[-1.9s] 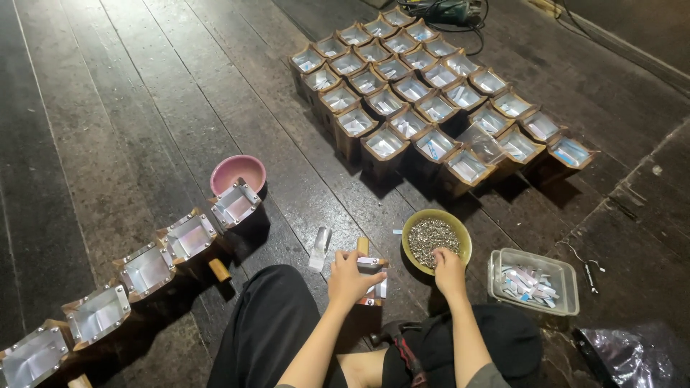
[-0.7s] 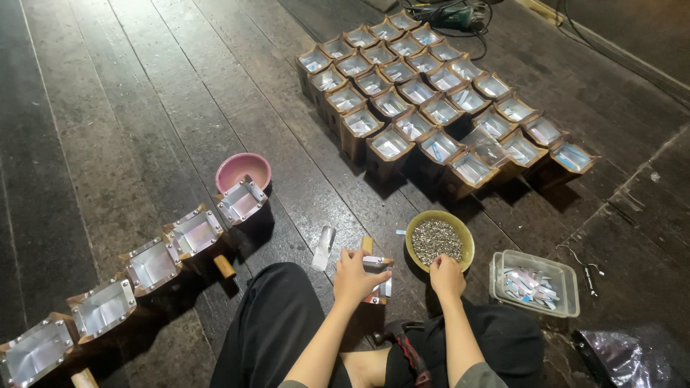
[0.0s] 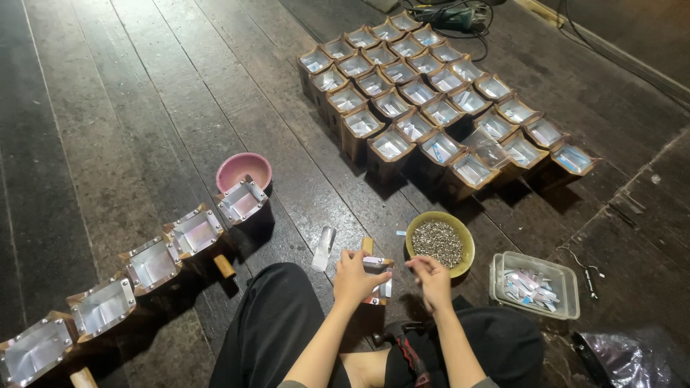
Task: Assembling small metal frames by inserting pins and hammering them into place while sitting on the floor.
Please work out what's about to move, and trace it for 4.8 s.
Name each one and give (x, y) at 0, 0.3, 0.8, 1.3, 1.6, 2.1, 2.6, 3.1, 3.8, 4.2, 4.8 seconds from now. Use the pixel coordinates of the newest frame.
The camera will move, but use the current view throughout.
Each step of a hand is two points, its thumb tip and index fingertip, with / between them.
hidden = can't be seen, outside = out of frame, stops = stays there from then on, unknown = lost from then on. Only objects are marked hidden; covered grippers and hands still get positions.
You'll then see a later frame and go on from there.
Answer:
red-handled claw hammer: (411, 354) (411, 354) (411, 354) (411, 354) (411, 354) (412, 353) (406, 349) (450, 293) (434, 295) (437, 293) (425, 323)
right hand: (414, 261)/(412, 258) (395, 268)/(393, 268) (391, 269)/(392, 275) (389, 268)/(392, 275) (392, 268)/(397, 272) (409, 341)/(427, 347) (406, 350)/(407, 351) (439, 318)/(445, 294) (422, 316)/(427, 286) (425, 315)/(433, 290) (425, 341)/(421, 318)

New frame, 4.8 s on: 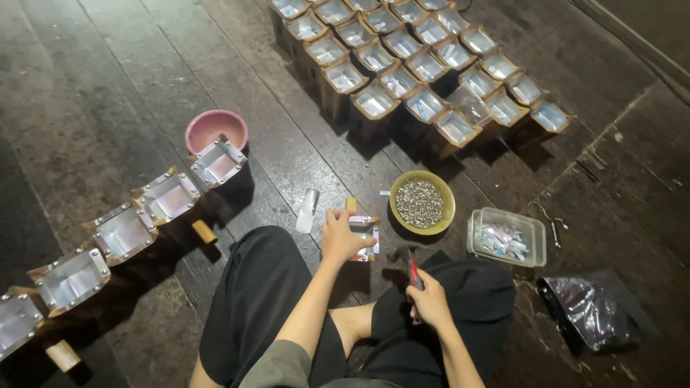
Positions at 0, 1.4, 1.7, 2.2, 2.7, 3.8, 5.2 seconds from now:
red-handled claw hammer: (414, 276) (400, 291) (399, 290) (399, 289) (400, 287) (399, 289) (411, 288)
left hand: (372, 243)/(353, 216) (373, 233)/(346, 216) (379, 243)/(344, 214) (373, 243)/(344, 213) (372, 242)/(345, 214) (362, 255)/(365, 214) (343, 241)/(391, 244)
right hand: (412, 293)/(407, 272) (399, 288)/(395, 295) (398, 289)/(395, 295) (398, 287)/(395, 294) (397, 286)/(394, 292) (395, 286)/(391, 294) (398, 286)/(397, 296)

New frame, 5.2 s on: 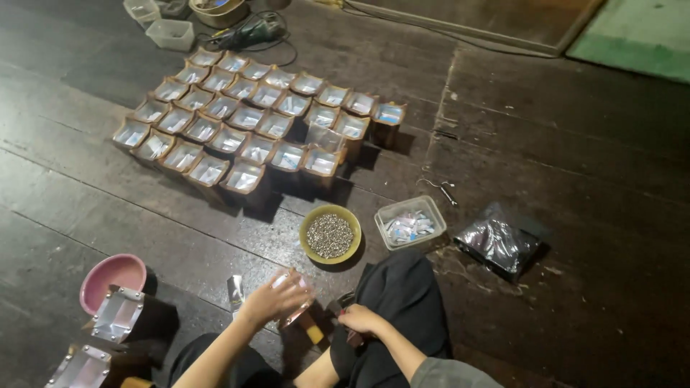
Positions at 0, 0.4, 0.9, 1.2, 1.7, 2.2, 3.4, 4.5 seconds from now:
metal-lined wooden box with peg: (291, 301) (288, 297) (293, 296) (294, 303) (295, 304) (295, 310) (299, 312) (303, 321)
red-handled claw hammer: (349, 317) (349, 319) (350, 315) (347, 318) hidden hidden (336, 329) (241, 313)
left hand: (273, 309)/(310, 290) (273, 308)/(262, 303) (276, 306)/(269, 306) (277, 312)/(270, 312) (278, 314)/(271, 313) (276, 316)/(269, 314) (261, 309)/(263, 307) (272, 314)/(273, 314)
right hand: (342, 319)/(346, 328) (345, 316)/(355, 309) (354, 312)/(354, 306) (350, 301)/(345, 297) (313, 313)/(311, 308) (313, 317)/(311, 312) (347, 342)/(361, 330) (295, 333)/(292, 309)

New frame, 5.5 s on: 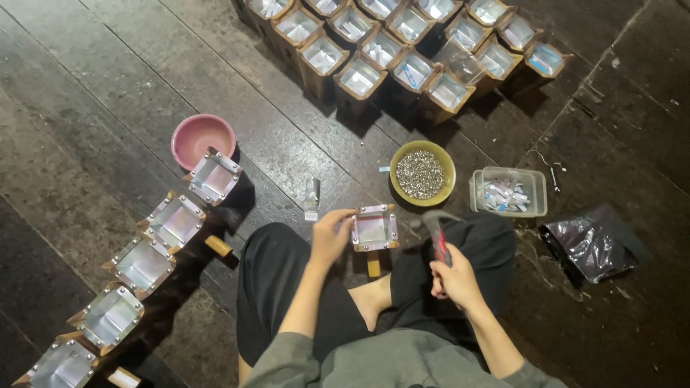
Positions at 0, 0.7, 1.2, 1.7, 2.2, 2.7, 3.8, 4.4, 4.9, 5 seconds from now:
red-handled claw hammer: (441, 244) (430, 253) (429, 252) (420, 274) (423, 283) (418, 281) hidden hidden (419, 262) (419, 264)
pink plastic bowl: (204, 141) (214, 141) (288, 130) outside outside outside stops
left hand: (348, 219)/(352, 212) (239, 141)/(240, 152) (283, 165)/(287, 163) outside outside (339, 253)/(331, 235) (328, 216)/(332, 219) (360, 225)/(336, 222) stops
right hand: (433, 265)/(435, 248) (435, 261)/(438, 263) (433, 254)/(441, 255) (423, 266)/(429, 260) (420, 275)/(425, 256) (424, 200)/(428, 192) (375, 212)/(373, 210) (360, 215)/(364, 219) (419, 261)/(431, 255) (421, 275)/(430, 266)

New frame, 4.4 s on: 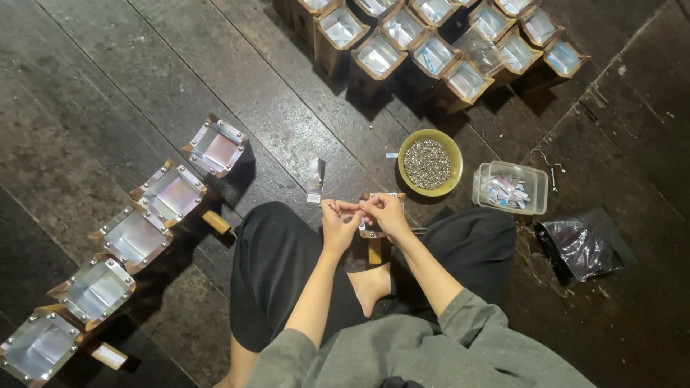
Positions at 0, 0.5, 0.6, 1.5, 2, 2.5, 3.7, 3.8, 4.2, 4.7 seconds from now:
metal-lined wooden box with peg: (379, 217) (379, 217) (379, 217) (379, 217) (379, 217) (378, 221) (378, 217) (378, 213) (386, 213) (331, 144)
red-handled claw hammer: hidden (418, 253) (416, 255) (428, 232) (387, 231) (389, 231) (381, 232) (381, 231) (464, 233) (479, 246)
left hand: (360, 213)/(336, 208) (358, 212)/(336, 207) (358, 212)/(337, 207) (358, 211)/(338, 206) (357, 210)/(337, 206) (362, 217)/(337, 208) (377, 245)/(348, 204) (378, 244)/(349, 203) (381, 236)/(382, 200) (351, 155)/(321, 132)
right hand: (361, 203)/(364, 206) (416, 252)/(427, 247) (415, 265)/(424, 257) (424, 254)/(426, 233) (394, 251)/(389, 223) (396, 249)/(391, 221) (390, 252)/(386, 230) (391, 254)/(387, 234) (454, 251)/(462, 235) (468, 261)/(472, 245)

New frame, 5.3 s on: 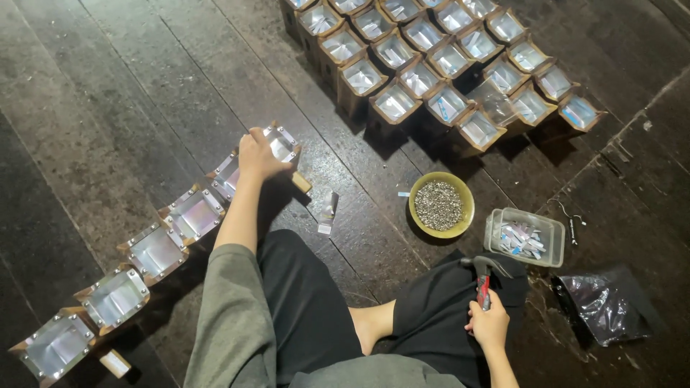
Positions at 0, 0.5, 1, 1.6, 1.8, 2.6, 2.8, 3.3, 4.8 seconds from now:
red-handled claw hammer: (483, 288) (486, 287) (487, 287) (485, 288) (475, 282) (400, 305) stops
wooden box holding metal strips: (480, 130) (480, 130) (480, 130) (480, 130) (480, 130) (480, 130) (480, 130) (465, 140) (357, 239)
left hand: (290, 162)/(257, 135) (258, 195)/(227, 158) (272, 187)/(231, 148) (280, 179)/(248, 146) (289, 183)/(249, 157) (250, 288)/(246, 293) (247, 287)/(244, 291) (247, 287)/(247, 292) (245, 282)/(246, 292)
right hand: (475, 306)/(481, 289) (477, 305)/(481, 290) (479, 305)/(484, 289) (477, 305)/(481, 288) (467, 301)/(469, 285) (405, 284)/(416, 278) (428, 199)/(437, 182) (450, 158)/(460, 152) (381, 229)/(381, 219)

